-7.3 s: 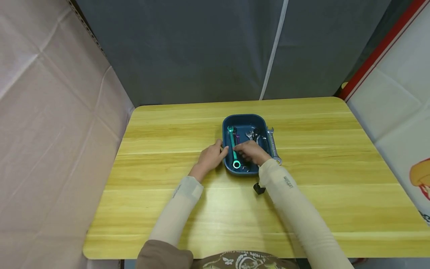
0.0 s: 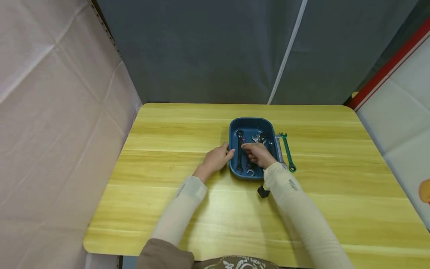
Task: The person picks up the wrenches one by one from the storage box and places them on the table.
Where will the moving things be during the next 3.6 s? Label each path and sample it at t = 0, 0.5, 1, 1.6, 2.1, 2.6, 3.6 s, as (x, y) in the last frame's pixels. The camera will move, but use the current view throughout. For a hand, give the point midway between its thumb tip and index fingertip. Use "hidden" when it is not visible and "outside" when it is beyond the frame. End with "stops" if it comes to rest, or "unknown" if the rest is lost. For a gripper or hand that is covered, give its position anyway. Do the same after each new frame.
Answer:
right hand: (243, 148) (242, 153) (239, 156) (238, 157) (240, 156) (241, 155) (237, 152)

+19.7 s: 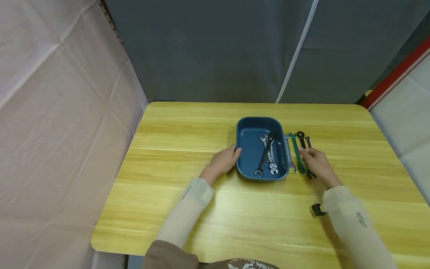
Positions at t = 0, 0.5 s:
right hand: (301, 152) (289, 160)

